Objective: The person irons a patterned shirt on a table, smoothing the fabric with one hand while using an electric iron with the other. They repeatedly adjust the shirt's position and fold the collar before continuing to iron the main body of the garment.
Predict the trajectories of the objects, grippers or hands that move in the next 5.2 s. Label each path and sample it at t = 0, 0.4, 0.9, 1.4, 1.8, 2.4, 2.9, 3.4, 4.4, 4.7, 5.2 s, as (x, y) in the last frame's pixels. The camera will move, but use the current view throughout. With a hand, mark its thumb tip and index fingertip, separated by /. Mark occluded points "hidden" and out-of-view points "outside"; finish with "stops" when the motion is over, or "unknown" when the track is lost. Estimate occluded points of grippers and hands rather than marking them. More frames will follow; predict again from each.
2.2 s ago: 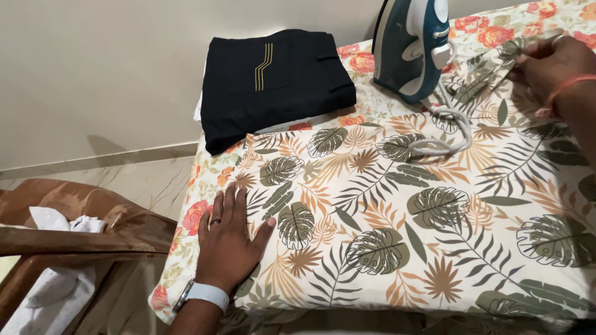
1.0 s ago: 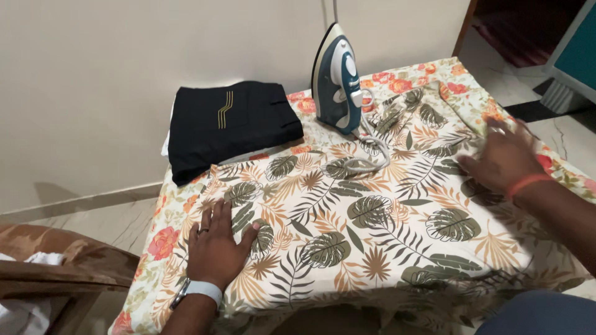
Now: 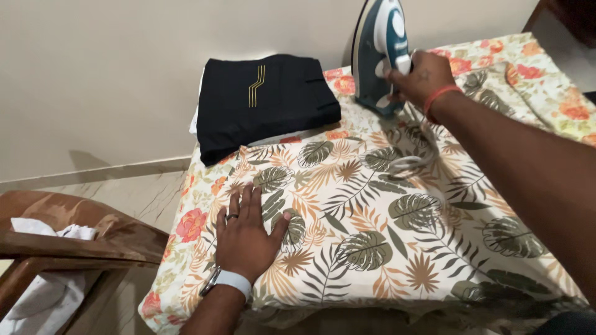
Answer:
teal and white electric iron: (381, 54) (422, 3) (553, 173) (529, 200) (495, 181) (428, 149) (394, 152) (361, 167) (320, 190) (319, 171) (320, 177)
leaf-patterned cream shirt: (386, 208) (386, 208) (386, 208) (386, 208) (386, 208) (386, 208) (386, 208) (386, 208) (386, 208) (370, 202) (354, 208)
left hand: (287, 217)/(256, 188) (287, 216)/(255, 187) (282, 215)/(251, 188) (273, 207)/(243, 184) (243, 167)/(240, 158) (255, 161)/(239, 146) (262, 164)/(236, 146) (260, 163)/(232, 146) (244, 167)/(232, 145) (234, 165)/(223, 144) (216, 236)/(219, 197)
right hand: (388, 75)/(399, 78) (425, 2)/(432, 3) (570, 146)/(562, 139) (543, 182)/(562, 177) (493, 168)/(510, 133) (428, 135)/(451, 123) (396, 142)/(394, 119) (361, 159)/(373, 137) (332, 179)/(323, 158) (311, 158)/(332, 141) (320, 168)/(318, 145)

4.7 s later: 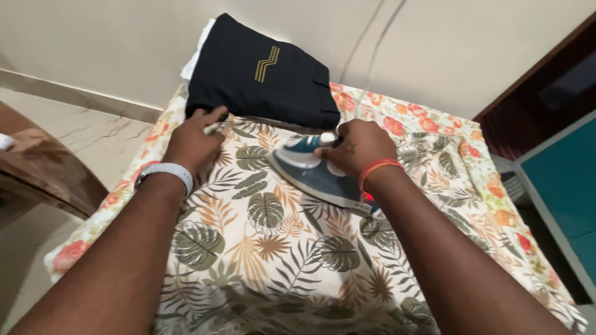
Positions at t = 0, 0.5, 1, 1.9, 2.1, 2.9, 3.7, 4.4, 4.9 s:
teal and white electric iron: (321, 174) (322, 179) (279, 191) (235, 195) (230, 196) (237, 203) (380, 219) (457, 228) (415, 199)
left hand: (226, 133)/(222, 107) (178, 198)/(196, 159) (161, 195)/(156, 143) (154, 163)/(144, 156) (144, 150)/(141, 152) (178, 183)/(152, 176) (191, 159)/(170, 119) (256, 189)/(242, 151) (257, 189)/(242, 150)
right hand: (319, 158)/(340, 151) (326, 172)/(327, 150) (286, 182)/(276, 159) (249, 188)/(232, 163) (239, 189)/(226, 162) (247, 196)/(241, 168) (394, 217)/(387, 192) (460, 214)/(491, 199) (416, 186)/(438, 176)

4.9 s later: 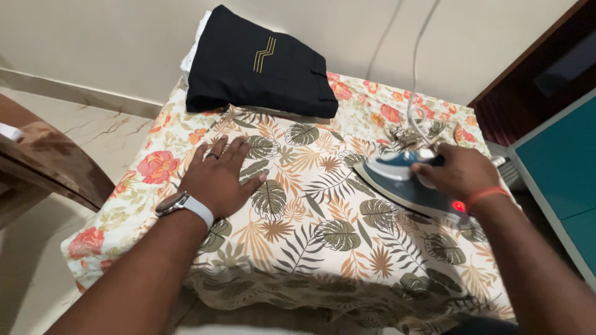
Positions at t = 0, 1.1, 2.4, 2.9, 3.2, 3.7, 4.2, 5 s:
teal and white electric iron: (413, 183) (278, 128) (393, 214) (450, 224) (460, 212) (457, 191) (485, 216) (501, 241)
left hand: (261, 177)/(245, 140) (260, 180)/(235, 139) (256, 180)/(229, 139) (254, 179)/(228, 138) (272, 195)/(257, 160) (299, 200)/(282, 167) stops
right hand: (413, 170)/(435, 160) (269, 111)/(288, 102) (396, 210)/(393, 187) (452, 216)/(466, 204) (452, 200)/(473, 203) (450, 175)/(468, 176) (482, 210)/(482, 194) (507, 236)/(506, 224)

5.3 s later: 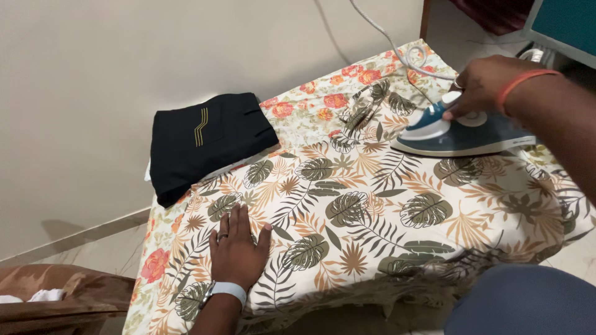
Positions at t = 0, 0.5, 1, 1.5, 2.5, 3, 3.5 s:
teal and white electric iron: (460, 128) (482, 147) (485, 170) (388, 154) (264, 180) (230, 206) (233, 242)
left hand: (267, 227)/(242, 206) (267, 227)/(240, 206) (267, 227)/(240, 206) (265, 228)/(239, 207) (194, 237)/(180, 219) (170, 248)/(178, 220) (172, 241)/(173, 219)
right hand: (447, 121)/(463, 100) (481, 141)/(468, 120) (492, 161)/(472, 146) (376, 148)/(393, 134) (248, 173)/(263, 158) (222, 201)/(227, 182) (232, 233)/(232, 211)

